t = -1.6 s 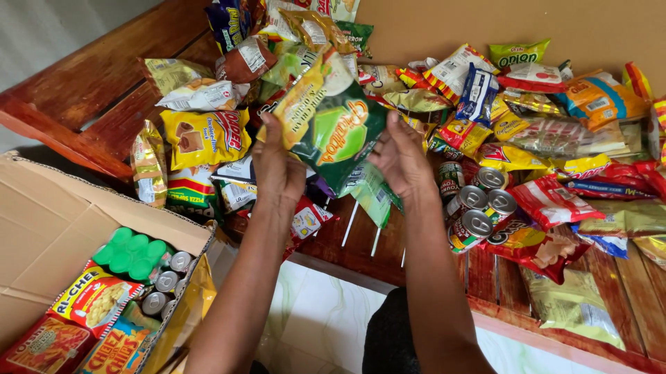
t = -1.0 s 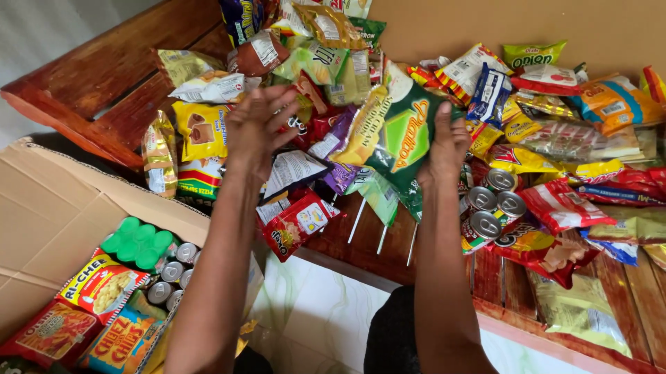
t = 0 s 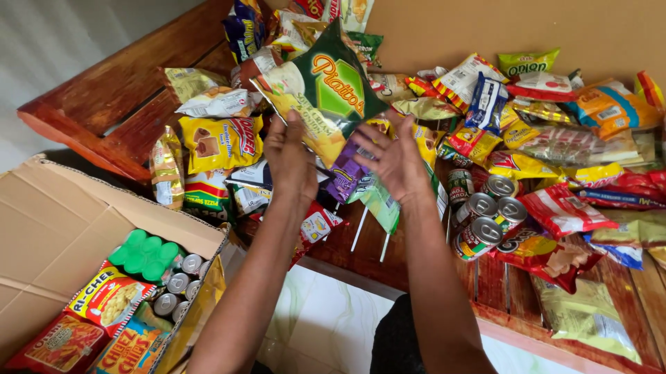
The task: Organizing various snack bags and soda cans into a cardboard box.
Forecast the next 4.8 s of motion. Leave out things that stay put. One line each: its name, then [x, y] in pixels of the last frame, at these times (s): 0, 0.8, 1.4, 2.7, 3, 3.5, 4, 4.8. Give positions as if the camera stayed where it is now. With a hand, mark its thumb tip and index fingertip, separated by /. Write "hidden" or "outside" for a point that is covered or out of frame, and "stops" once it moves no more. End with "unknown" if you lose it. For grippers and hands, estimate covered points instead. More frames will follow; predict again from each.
green Piattos chip bag: [323, 96] [71, 165] outside outside outside outside hidden hidden
purple Pillows snack bag: [350, 170] [350, 170] [350, 170] [350, 170] [350, 170] [350, 170] [350, 170] [358, 99]
left hand: [294, 112]/[305, 107] [42, 202]/outside outside outside outside [169, 200]/[122, 133] [374, 174]/[366, 126] [362, 126]/[354, 90]
right hand: [411, 118]/[390, 113] [152, 152]/[158, 110] outside outside outside [157, 167]/[149, 127] [394, 119]/[402, 99] [404, 111]/[414, 95]

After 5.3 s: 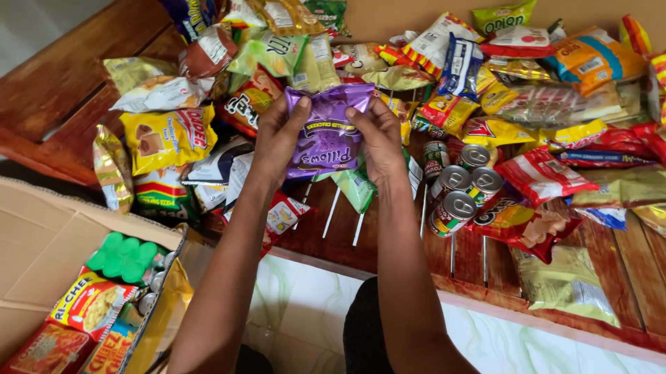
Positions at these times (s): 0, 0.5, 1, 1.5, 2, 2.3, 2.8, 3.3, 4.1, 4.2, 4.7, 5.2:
purple Pillows snack bag: [328, 130] [331, 143] [336, 139] [328, 104] [327, 136] [333, 136] [336, 125] [328, 152] [314, 133] [312, 130] [304, 97] [332, 123]
left hand: [306, 104]/[313, 97] [318, 113]/[320, 109] [304, 95]/[314, 110] [254, 93]/[266, 97] [285, 100]/[297, 109] [281, 105]/[298, 110] [256, 117]/[267, 99] [311, 104]/[321, 110] [266, 85]/[280, 95] [261, 83]/[275, 94] [317, 97]/[288, 67] [312, 124]/[311, 115]
right hand: [348, 110]/[353, 104] [353, 108]/[355, 107] [370, 99]/[357, 106] [371, 114]/[365, 108] [384, 105]/[366, 119] [388, 100]/[372, 119] [371, 105]/[367, 102] [367, 106]/[357, 109] [345, 119]/[343, 110] [341, 122]/[339, 109] [327, 124]/[327, 104] [357, 104]/[352, 101]

